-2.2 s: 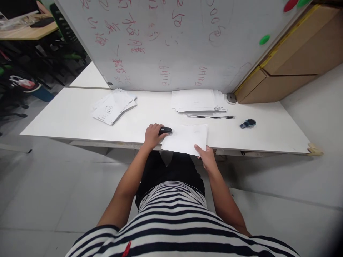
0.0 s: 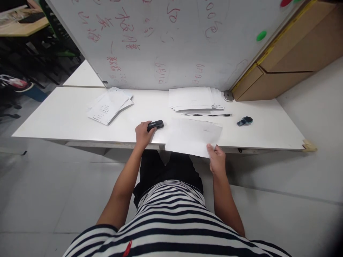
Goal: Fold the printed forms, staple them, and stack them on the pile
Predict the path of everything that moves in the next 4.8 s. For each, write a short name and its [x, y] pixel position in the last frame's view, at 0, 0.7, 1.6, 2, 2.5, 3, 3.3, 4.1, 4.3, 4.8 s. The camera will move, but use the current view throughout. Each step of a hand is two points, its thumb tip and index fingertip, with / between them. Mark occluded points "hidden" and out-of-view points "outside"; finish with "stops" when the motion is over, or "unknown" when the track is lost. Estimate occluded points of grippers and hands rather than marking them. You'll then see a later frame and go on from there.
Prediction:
white form with faint markings: [193, 137] [185, 128] [194, 99] stops
white form with black printed text and table: [109, 106] [109, 106] [109, 106] [109, 106] [109, 106] [111, 104] [110, 103] [72, 87] [91, 70] [129, 97]
left hand: [155, 128]/[152, 122] [168, 134]/[167, 131] [153, 126]/[146, 119] [148, 125]/[143, 119] [116, 115]/[114, 114] [115, 119]/[115, 118] [116, 115]/[114, 118] [31, 77]/[37, 73] [43, 56]/[62, 48] [73, 70]/[90, 66]
right hand: [208, 145]/[206, 142] [196, 137]/[194, 136] [209, 105]/[208, 104] [204, 113]/[213, 106] [196, 128]/[196, 124] [196, 128]/[197, 124] unknown

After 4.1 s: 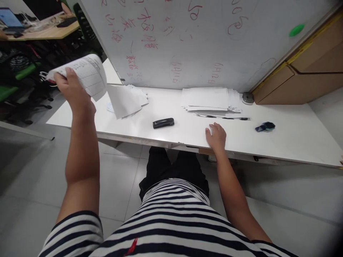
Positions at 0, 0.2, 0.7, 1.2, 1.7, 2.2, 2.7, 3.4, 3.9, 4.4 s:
white form with black printed text and table: [96, 82] [115, 67] [146, 94] [196, 140] [201, 141] [195, 146] [191, 155] [191, 128] [188, 129] [210, 132]
left hand: [66, 72]/[71, 69] [79, 54]/[93, 47] [101, 67]/[114, 63] [188, 155]/[187, 149] [181, 144]/[182, 143] [179, 157]/[182, 152] [179, 152]/[176, 147] [176, 130]/[173, 127] [174, 131]/[175, 130] [171, 125]/[168, 116]
right hand: [208, 129]/[209, 126] [208, 128]/[209, 125] [191, 146]/[184, 142] [198, 154]/[196, 159] [203, 153]/[197, 163] [206, 156]/[206, 160] [202, 171]/[202, 172] [206, 138]/[211, 133] [199, 138]/[198, 143] [216, 147]/[215, 154]

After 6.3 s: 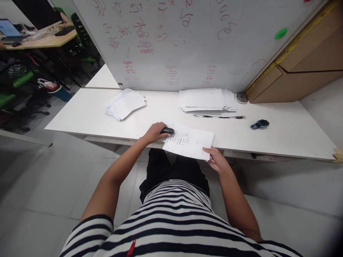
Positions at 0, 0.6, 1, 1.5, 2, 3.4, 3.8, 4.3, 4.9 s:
white form with black printed text and table: [189, 142] [190, 141] [190, 141] [207, 135] [200, 137] [205, 99] stops
left hand: [170, 136]/[168, 130] [181, 123]/[176, 115] [168, 117]/[169, 113] [168, 128]/[165, 124] [169, 129]/[166, 125] [166, 127]/[164, 115] [135, 111]/[128, 107] [131, 112]/[132, 112] [128, 113]/[130, 114]
right hand: [203, 149]/[201, 147] [207, 144]/[206, 143] [206, 145]/[205, 140] [224, 145]/[223, 142] [211, 148]/[212, 143] [211, 124]/[222, 115] [210, 129]/[220, 121] [211, 129]/[219, 122] [212, 129]/[218, 124]

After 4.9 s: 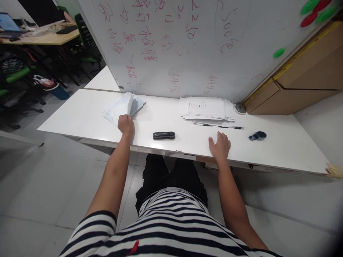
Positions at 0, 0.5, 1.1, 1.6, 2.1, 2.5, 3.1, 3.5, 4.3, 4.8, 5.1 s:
white form with blank back: [124, 106] [185, 131] [196, 152] [192, 150] [193, 154] [195, 159] [188, 143] [187, 138] [201, 148] [190, 149] [189, 150]
left hand: [128, 117]/[129, 118] [181, 142]/[181, 144] [186, 164]/[185, 165] [182, 158]/[180, 159] [187, 163]/[184, 164] [177, 163]/[177, 159] [174, 143]/[176, 138] [173, 140]/[174, 138] [169, 137]/[166, 132] [170, 139]/[167, 134] [171, 136]/[170, 134]
right hand: [211, 138]/[218, 132] [218, 139]/[216, 135] [212, 159]/[211, 156] [209, 161]/[207, 165] [219, 160]/[206, 159] [208, 165]/[204, 162] [209, 146]/[205, 141] [195, 143]/[195, 140] [208, 156]/[208, 155] [200, 154]/[199, 152] [198, 155]/[197, 154]

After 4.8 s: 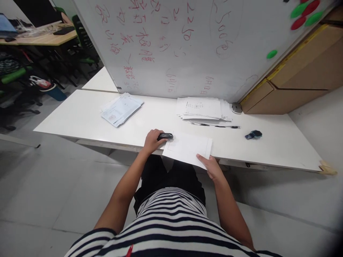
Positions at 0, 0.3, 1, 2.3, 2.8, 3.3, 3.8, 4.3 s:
black stapler: [163, 136] [164, 138] [165, 139] [160, 132] [160, 132] [161, 133] [160, 133] [158, 132]
white form with blank back: [188, 149] [186, 150] [186, 151] [197, 151] [198, 145] [200, 108] [203, 109] [203, 109]
left hand: [167, 139]/[165, 134] [169, 136]/[167, 134] [177, 126]/[173, 119] [158, 128]/[156, 131] [158, 128]/[156, 131] [158, 128]/[157, 132] [158, 129]/[157, 132] [150, 126]/[150, 124]
right hand: [197, 154]/[197, 151] [196, 155]/[195, 153] [194, 157]/[193, 156] [209, 158]/[207, 157] [207, 153]/[206, 151] [207, 111]/[210, 110] [203, 133]/[213, 125] [203, 138]/[207, 133]

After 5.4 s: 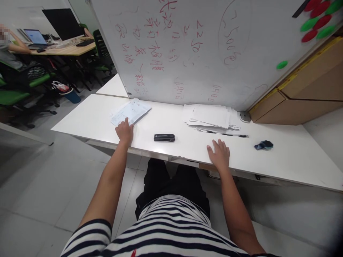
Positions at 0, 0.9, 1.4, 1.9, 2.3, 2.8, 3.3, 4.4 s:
pale blue form with red stamp: [131, 113] [127, 114] [176, 134] [192, 165] [194, 172] [190, 173] [190, 162] [192, 150]
left hand: [132, 125]/[127, 118] [126, 126]/[128, 125] [168, 154]/[170, 153] [177, 172]/[180, 172] [168, 161]/[168, 157] [173, 163]/[175, 162] [164, 154]/[174, 156] [178, 152]/[178, 152]
right hand: [209, 146]/[213, 141] [208, 147]/[213, 142] [211, 156]/[207, 148] [209, 168]/[204, 166] [210, 172]/[205, 169] [211, 172]/[205, 168] [211, 166]/[205, 164] [201, 157]/[201, 153]

